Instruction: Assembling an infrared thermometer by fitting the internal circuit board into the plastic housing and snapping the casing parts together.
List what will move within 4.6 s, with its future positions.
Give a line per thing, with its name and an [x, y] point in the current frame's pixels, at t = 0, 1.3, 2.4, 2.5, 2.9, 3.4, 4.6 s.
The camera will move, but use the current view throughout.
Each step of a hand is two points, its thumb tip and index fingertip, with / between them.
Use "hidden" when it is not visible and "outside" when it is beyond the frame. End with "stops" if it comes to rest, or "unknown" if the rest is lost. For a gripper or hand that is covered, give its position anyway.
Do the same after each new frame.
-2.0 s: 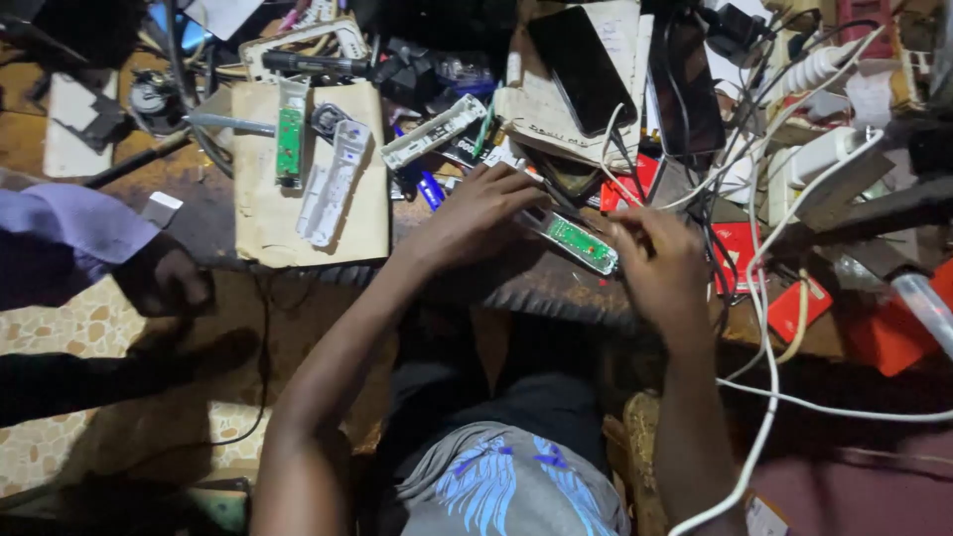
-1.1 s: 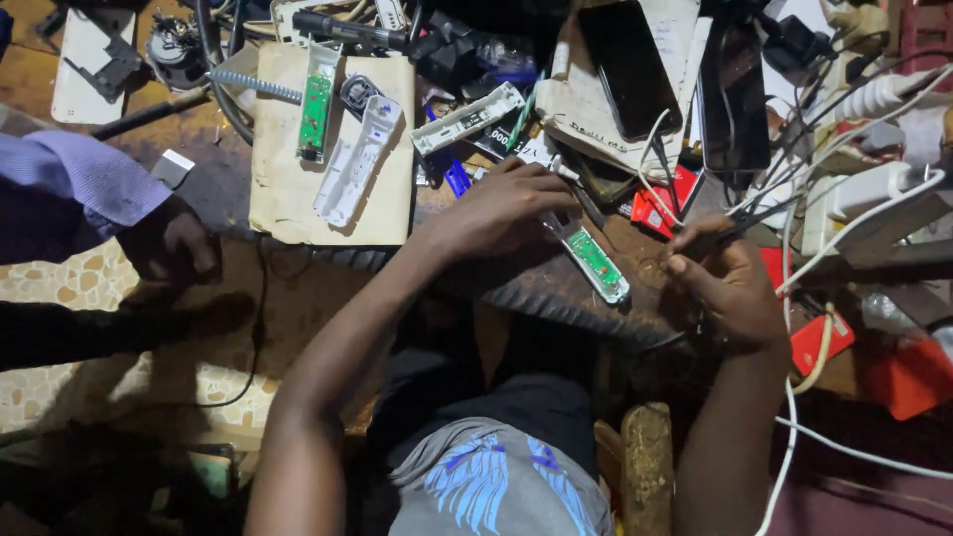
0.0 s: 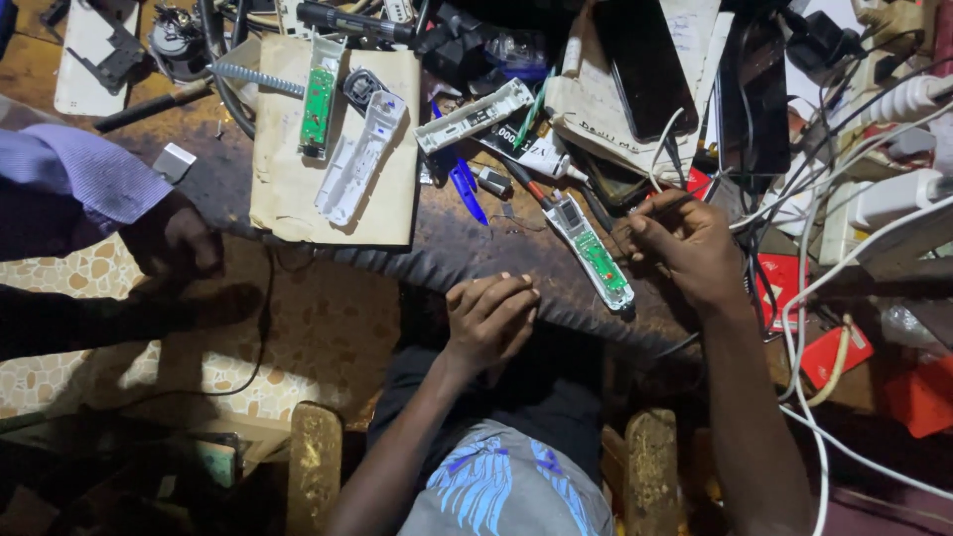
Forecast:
white housing half with green circuit board: [590, 253] [590, 253] [590, 253] [590, 253] [588, 249] [604, 229] [569, 346]
thin black cable: [666, 208] [657, 211] [641, 243] [634, 249] [685, 367] stops
left hand: [537, 312]/[539, 293] [535, 308]/[539, 293] [533, 309]/[537, 295] [531, 311]/[535, 297] [533, 315]/[535, 292] [556, 284]/[559, 251] [557, 290]/[604, 320]
right hand: [626, 225]/[633, 221] [626, 220]/[633, 216] [643, 253]/[663, 254] [638, 254]/[655, 239] [587, 286]/[611, 255] [597, 266]/[623, 239] [603, 284]/[605, 256]

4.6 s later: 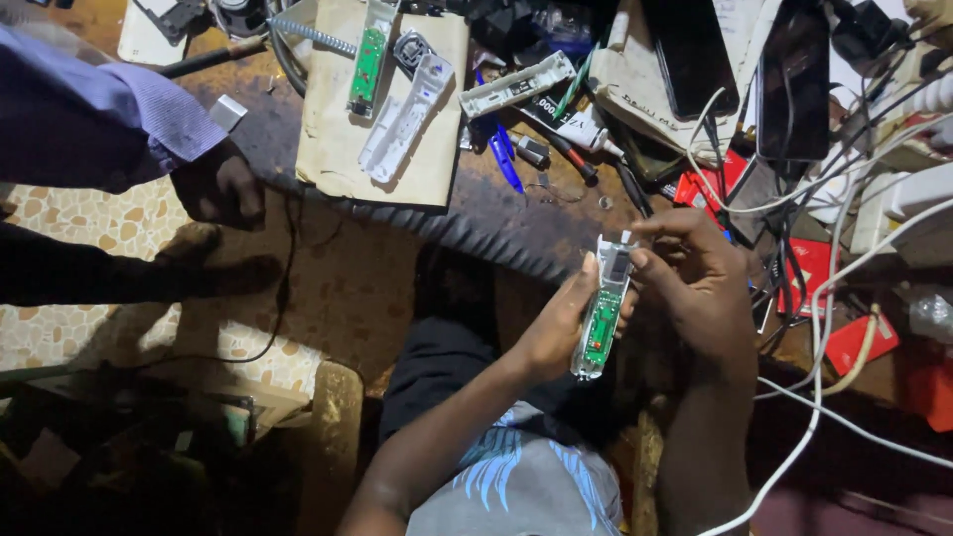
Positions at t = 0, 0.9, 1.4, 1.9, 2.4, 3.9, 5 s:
white housing half with green circuit board: [603, 310] [613, 329] [619, 336] [618, 345] [619, 342] [524, 291] [550, 250]
left hand: [594, 256]/[638, 290] [581, 281]/[644, 317] [559, 295]/[651, 344] [555, 305]/[653, 352] [561, 315]/[654, 362] [500, 241]/[551, 249] [514, 202]/[574, 209]
right hand: [643, 249]/[647, 222] [631, 308]/[629, 261] [636, 321]/[633, 295] [650, 331]/[629, 296] [627, 341]/[629, 303] [595, 320]/[602, 308] [652, 231]/[666, 213]

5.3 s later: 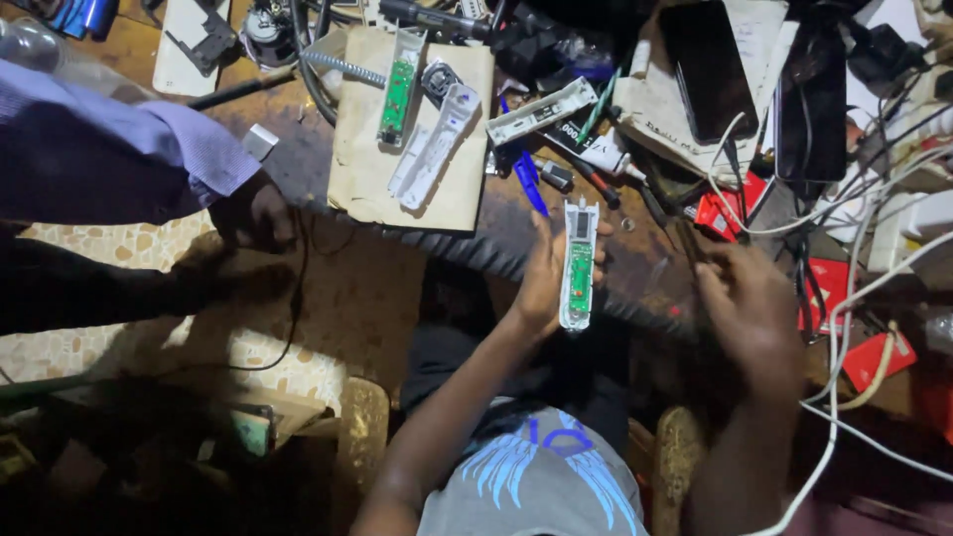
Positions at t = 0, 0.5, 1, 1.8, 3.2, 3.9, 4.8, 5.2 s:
dark metal tweezers: [692, 253] [669, 247] [672, 252] [668, 259] [689, 238] stops
left hand: [534, 216]/[607, 230] [534, 217]/[612, 228] [534, 216]/[614, 228] [535, 216]/[612, 226] [523, 221]/[601, 225] [526, 224]/[601, 224] [527, 230]/[588, 222] [534, 229]/[589, 224]
right hand: [704, 269]/[704, 250] [654, 247]/[661, 249] [654, 253]/[662, 256] [659, 258]/[665, 260] [593, 336]/[600, 318] [582, 326]/[586, 307] [583, 321]/[600, 320] [581, 320]/[595, 314]

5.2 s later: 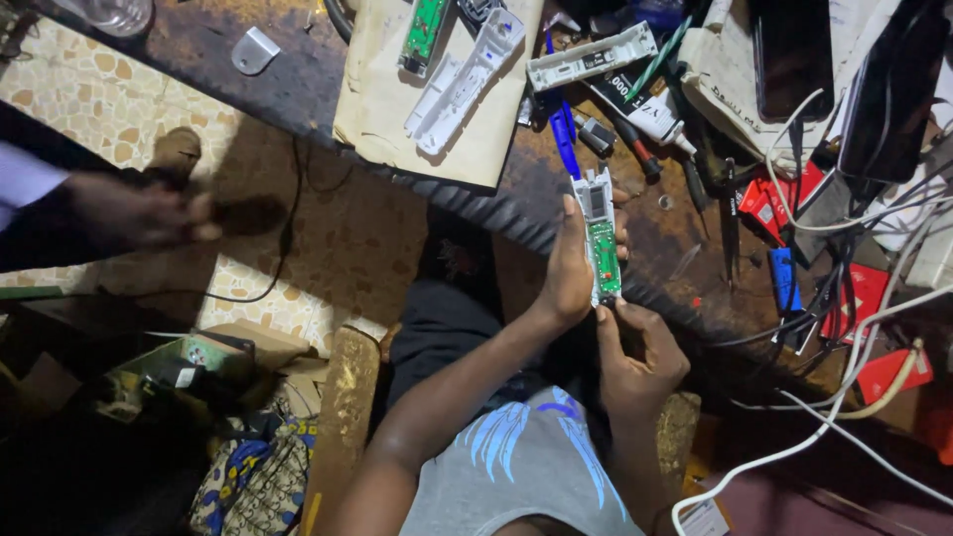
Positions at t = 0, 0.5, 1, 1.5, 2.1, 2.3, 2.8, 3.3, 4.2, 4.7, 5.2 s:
white housing half with green circuit board: [600, 240] [597, 240] [595, 235] [600, 235] [602, 233] [603, 232] [602, 236] [535, 250] [405, 216] [458, 229] [553, 254]
long white plastic casing cover: [469, 82] [469, 82] [469, 82] [469, 82] [469, 82] [469, 82] [469, 82] [469, 82] [491, 92] [526, 176] [607, 222]
left hand: [565, 198]/[626, 199] [563, 200]/[621, 201] [557, 197]/[617, 199] [565, 193]/[620, 198] [570, 191]/[625, 198] [571, 191]/[628, 197] [570, 191]/[624, 201] [499, 205]/[552, 206] [358, 175]/[412, 171] [462, 182]/[483, 178] [594, 237]/[582, 223]
right hand: [600, 304]/[617, 300] [606, 298]/[613, 308] [603, 300]/[615, 290] [606, 303]/[618, 291] [614, 302]/[621, 293] [615, 302]/[619, 291] [636, 308]/[646, 281] [623, 276]/[612, 266] [461, 171]/[461, 143] [521, 250]/[527, 228] [579, 298]/[605, 279]

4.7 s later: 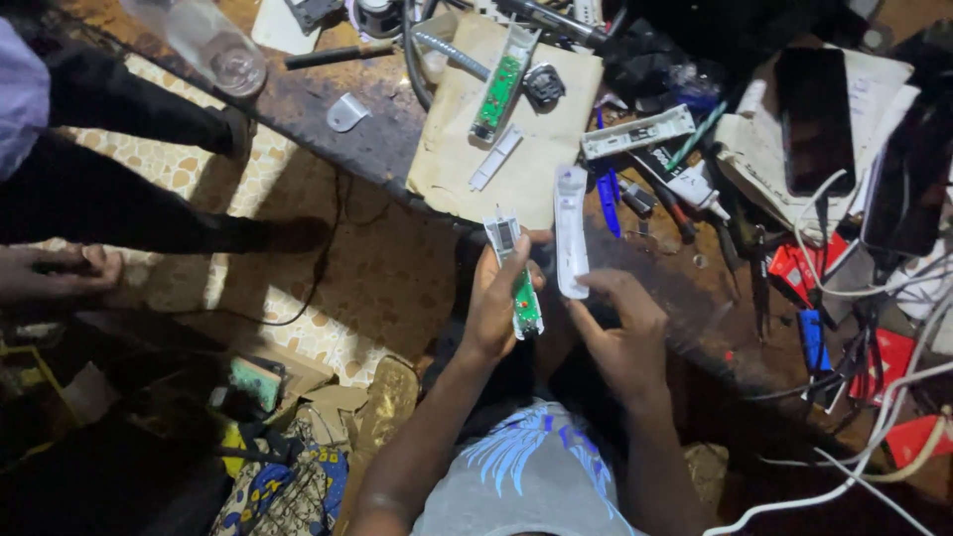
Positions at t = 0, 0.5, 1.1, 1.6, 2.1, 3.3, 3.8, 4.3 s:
white housing half with green circuit board: [515, 278] [597, 304] [623, 317] [630, 316] [630, 310] [642, 320] stops
long white plastic casing cover: [572, 232] [645, 277] [672, 288] [668, 295] [666, 293] [670, 313] stops
left hand: [523, 238]/[538, 234] [636, 291]/[623, 278] [663, 307]/[649, 298] [663, 307]/[654, 298] [667, 304]/[654, 294] [678, 307]/[669, 305] stops
right hand: [570, 300]/[578, 281] [622, 346]/[647, 331] [660, 355]/[675, 343] [668, 374]/[685, 352] [695, 342]/[702, 324] [682, 330]/[684, 315] [685, 324]/[684, 309] [686, 316]/[685, 310]

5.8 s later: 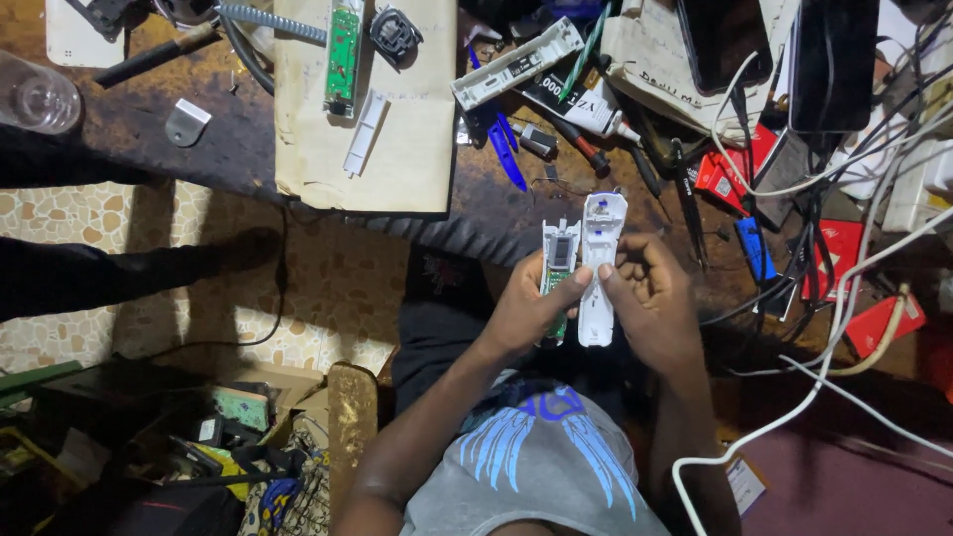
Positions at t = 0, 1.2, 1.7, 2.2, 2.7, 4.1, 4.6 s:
right hand: [605, 269]/[608, 251] [613, 286]/[612, 253] [603, 263]/[625, 253] [610, 272]/[608, 266] [611, 273]/[614, 272] [605, 212]/[595, 194] [605, 219]/[607, 202]

